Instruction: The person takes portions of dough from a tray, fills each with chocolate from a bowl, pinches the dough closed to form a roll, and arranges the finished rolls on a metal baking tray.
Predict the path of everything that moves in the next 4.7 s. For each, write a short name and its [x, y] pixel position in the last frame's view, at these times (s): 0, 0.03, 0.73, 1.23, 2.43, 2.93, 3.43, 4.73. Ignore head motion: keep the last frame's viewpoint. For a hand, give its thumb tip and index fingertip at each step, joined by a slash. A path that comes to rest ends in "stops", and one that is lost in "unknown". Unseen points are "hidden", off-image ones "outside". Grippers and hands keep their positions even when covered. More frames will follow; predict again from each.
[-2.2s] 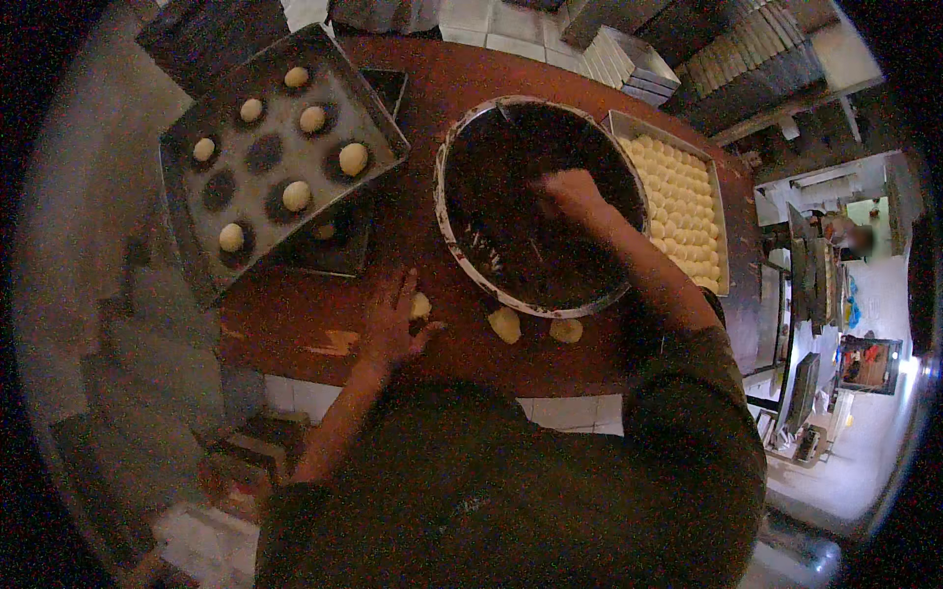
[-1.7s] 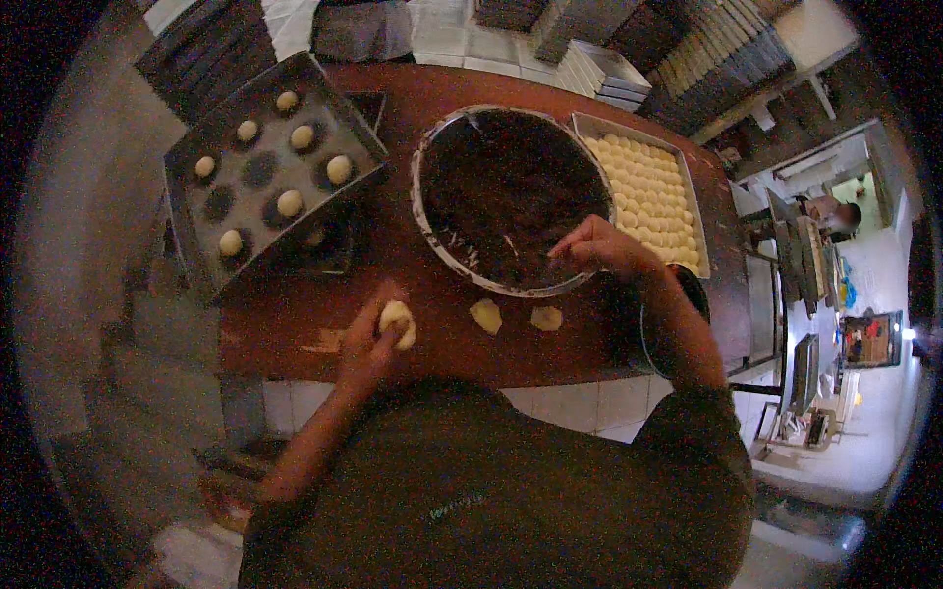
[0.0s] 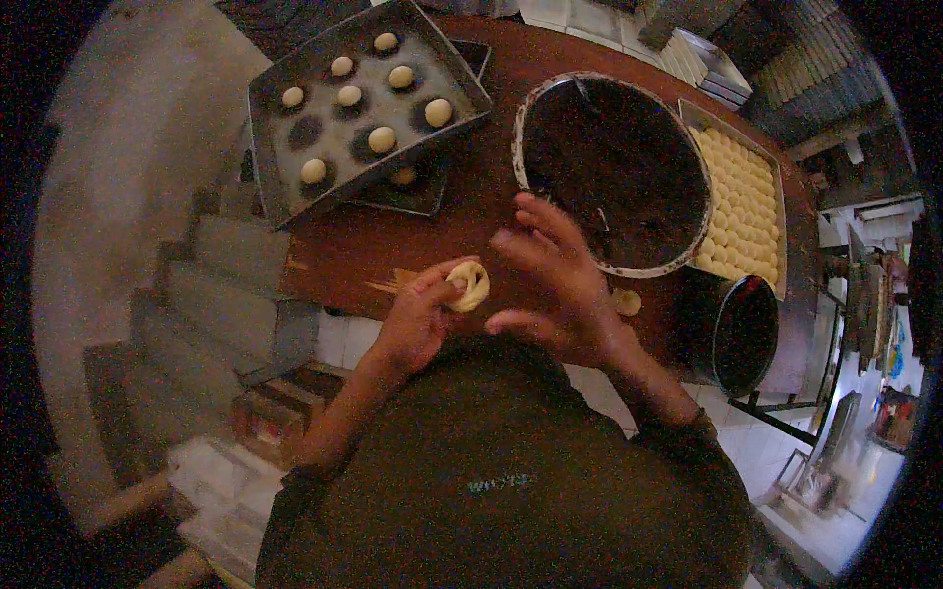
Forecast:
small dough piece: [467, 284] [465, 281] [464, 281] [474, 273] [420, 268] [470, 260] [500, 284] [296, 136]
left hand: [462, 289]/[480, 269] [460, 287]/[479, 267] [448, 283]/[458, 246] [465, 274]/[480, 246] [454, 289]/[438, 260] [372, 248]/[342, 225] [385, 256]/[354, 235] [375, 272]/[348, 250]
right hand: [491, 300]/[487, 267] [487, 308]/[483, 278] [487, 287]/[484, 267] [487, 280]/[486, 243] [438, 292]/[425, 259] [469, 258]/[476, 244] [493, 288]/[496, 264] [319, 283]/[316, 264]

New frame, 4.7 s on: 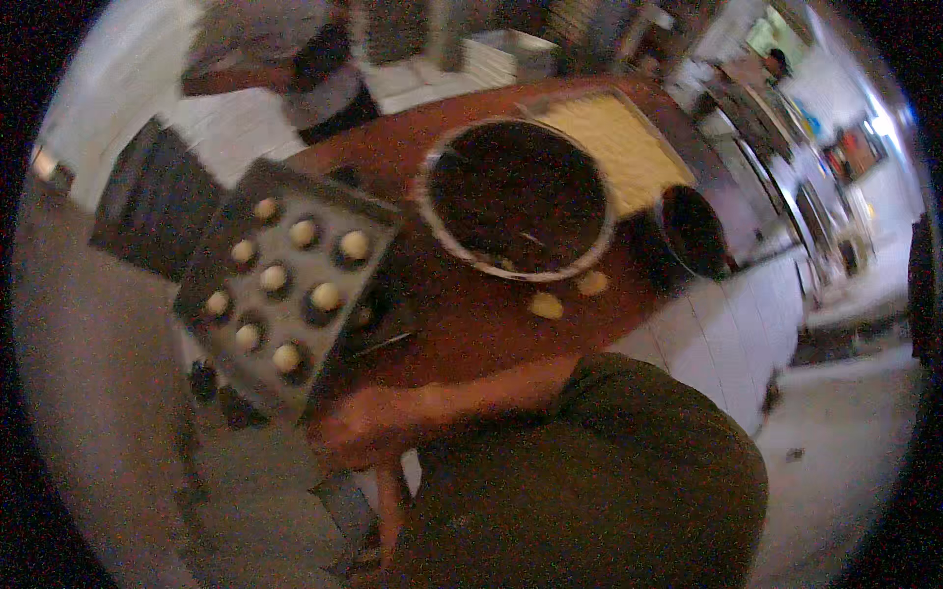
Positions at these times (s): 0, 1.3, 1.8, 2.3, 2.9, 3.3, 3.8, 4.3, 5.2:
metal spoon: hidden [477, 175] [561, 240] [505, 266] [522, 270] [507, 251] [568, 222] stops
small dough piece: [591, 283] [442, 334] [446, 334] [450, 338] [452, 340] [451, 339] [465, 340] [456, 337] [466, 344]
left hand: [383, 389]/[346, 387] [459, 337]/[429, 318] [458, 335]/[427, 317] [454, 351]/[441, 332] [408, 347]/[431, 328] [420, 352]/[432, 325] [463, 349]/[450, 334] [446, 341]/[445, 319] [479, 342]/[446, 325]
right hand: [354, 426]/[340, 413] [497, 185]/[485, 177] [573, 231]/[568, 231] [535, 262]/[515, 267] [549, 284]/[532, 268] [509, 283]/[498, 263] [478, 345]/[463, 336] [491, 345]/[473, 325] [490, 344]/[476, 336]

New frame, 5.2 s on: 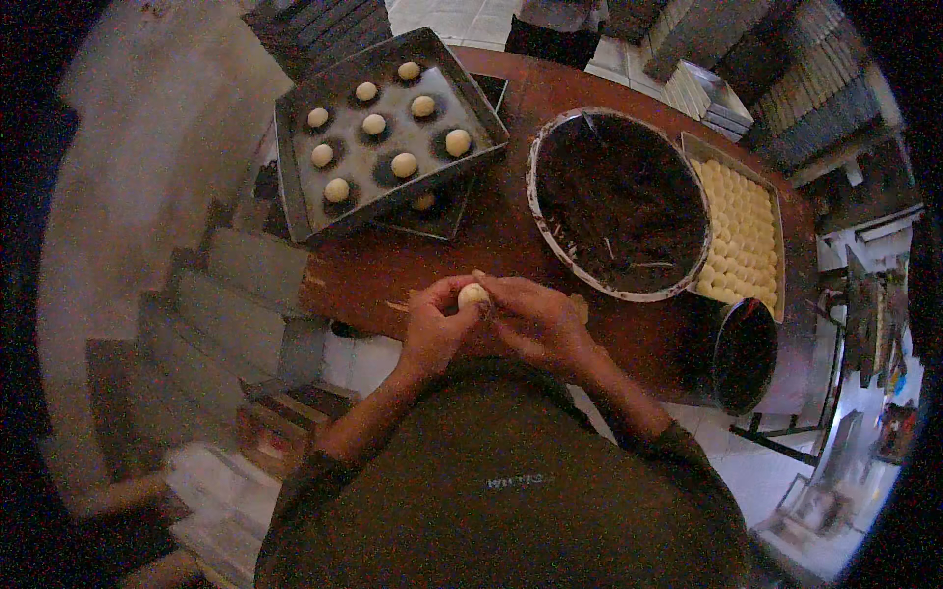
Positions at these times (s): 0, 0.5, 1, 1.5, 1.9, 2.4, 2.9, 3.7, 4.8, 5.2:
metal spoon: [645, 265] [645, 265] [645, 265] [645, 265] [645, 265] [645, 265] [626, 269] [642, 256] [591, 291] [566, 256]
small dough piece: [473, 297] [431, 287] [477, 284] [506, 282] [495, 280] [505, 290] stops
small dough piece: [579, 308] [579, 308] [579, 308] [579, 308] [579, 308] [479, 294] [437, 293] [432, 295] [472, 252] [465, 268]
left hand: [488, 306]/[473, 274] [472, 275]/[470, 288] [445, 302]/[430, 274] [410, 286]/[382, 261] [402, 282]/[373, 257] [460, 309]/[461, 303] [446, 306]/[433, 272] [429, 301]/[425, 281] [423, 236]/[456, 230] [437, 254]/[464, 245]
right hand: [494, 314]/[486, 297] [468, 342]/[455, 314] [506, 311]/[506, 293] [497, 281]/[502, 269] [490, 287]/[499, 265] [505, 328]/[507, 304] [638, 266]/[633, 252] [648, 259]/[651, 249] [606, 305]/[600, 285] [556, 276]/[553, 247]

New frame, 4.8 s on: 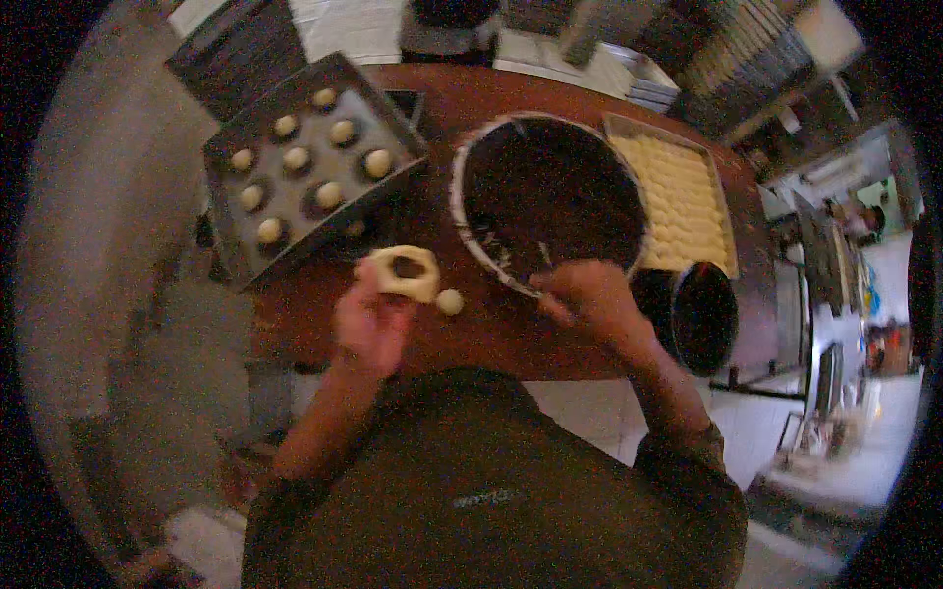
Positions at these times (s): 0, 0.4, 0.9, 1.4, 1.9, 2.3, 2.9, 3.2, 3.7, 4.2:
metal spoon: [530, 287] [496, 260] hidden hidden hidden hidden hidden hidden hidden hidden
small dough piece: [405, 272] [401, 289] [409, 307] [410, 316] [386, 315] [427, 323] [519, 319] [546, 317] [542, 326] [486, 303]
left hand: [354, 266]/[386, 254] [371, 281]/[396, 267] [416, 315]/[410, 292] [421, 327]/[405, 290] [425, 311]/[420, 307] [465, 327]/[444, 337] [355, 324]/[316, 296] [357, 318]/[324, 292] [352, 310]/[321, 284] [356, 311]/[329, 285]
right hand: [550, 297]/[540, 278] [493, 280]/[483, 251] [427, 318]/[425, 302] [421, 331]/[412, 307] [451, 362]/[442, 346] [532, 321]/[535, 308] [527, 319]/[535, 313] [535, 319]/[535, 314] [533, 333]/[551, 321] [478, 323]/[494, 294]

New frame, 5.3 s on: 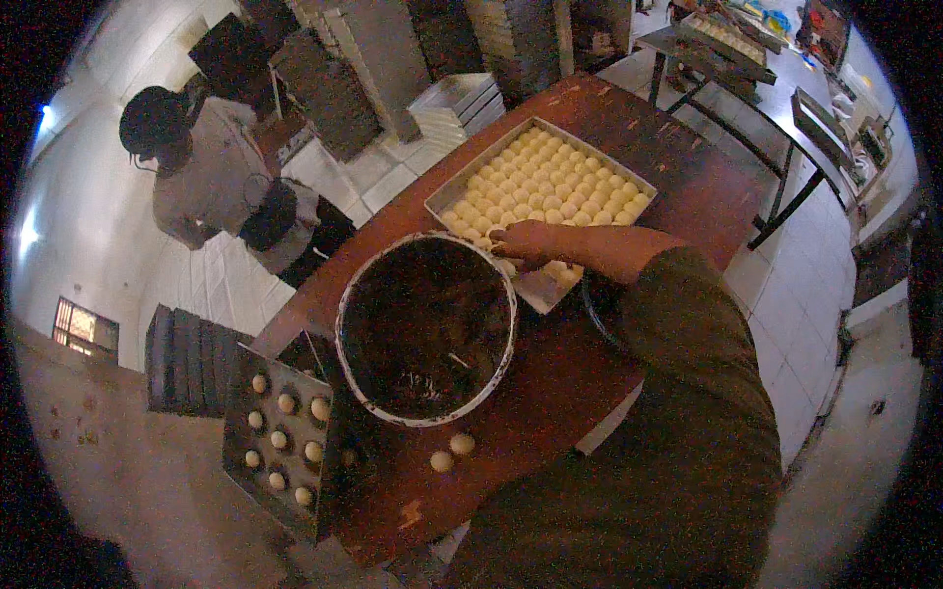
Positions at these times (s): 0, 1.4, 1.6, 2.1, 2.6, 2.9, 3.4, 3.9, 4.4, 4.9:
metal spoon: hidden hidden hidden hidden [455, 351] [444, 318] [459, 302] [484, 319] [475, 357] [382, 488]
clump of dough portions: [498, 240] [381, 495] [409, 502] [411, 496] [402, 507] stops
small dough piece: hidden hidden [433, 492] [458, 475] [371, 519] [370, 525] [372, 528] [379, 534] [375, 549] [391, 496]
left hand: [418, 514]/[384, 509] [386, 525]/[362, 521] [391, 523]/[370, 519] [429, 498]/[417, 483] [375, 520]/[360, 517] [377, 518]/[356, 521] [376, 517]/[352, 524] [389, 533]/[359, 531] [377, 545]/[367, 538] [368, 510]/[382, 491]
right hand: [522, 266]/[501, 252] [422, 480]/[401, 466] [414, 477]/[414, 466] [458, 488]/[458, 472] [466, 354]/[464, 348] [441, 312]/[441, 305] [458, 292]/[446, 293] [484, 315]/[488, 308] [490, 351]/[479, 358] [415, 491]/[384, 483]

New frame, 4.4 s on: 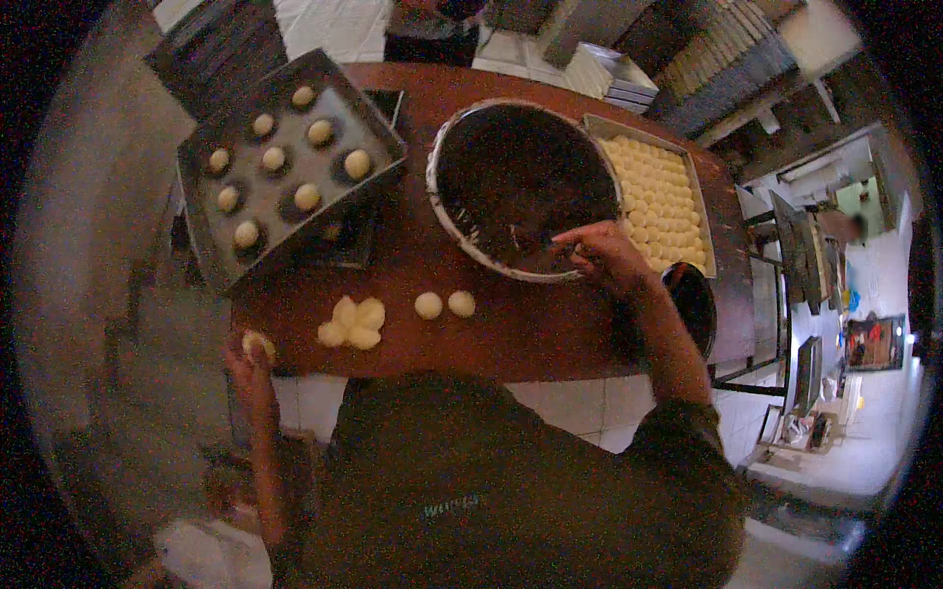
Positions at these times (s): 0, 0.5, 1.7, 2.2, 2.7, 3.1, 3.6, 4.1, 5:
metal spoon: [560, 249] [398, 286] hidden hidden hidden hidden hidden hidden hidden
small dough piece: [258, 348] [358, 303] [400, 316] [407, 315] [417, 300] [535, 360] [534, 347] [533, 334] [507, 317]
small dough piece: [330, 334] [330, 334] [330, 334] [330, 334] [330, 334] [325, 334] [320, 334] [303, 335] [220, 371]
left hand: [265, 345]/[257, 330] [318, 300]/[347, 291] [394, 330]/[391, 308] [407, 319]/[407, 295] [452, 304]/[454, 292] [381, 359]/[365, 314] [330, 351]/[314, 305] [304, 342]/[296, 313] [221, 377]/[212, 369]
right hand: [580, 256]/[559, 252] [428, 315]/[409, 282] [410, 335]/[397, 297] [428, 337]/[416, 314] [454, 360]/[449, 331] [530, 357]/[538, 341] [530, 329]/[540, 312] [533, 334]/[542, 321] [564, 222]/[564, 220]

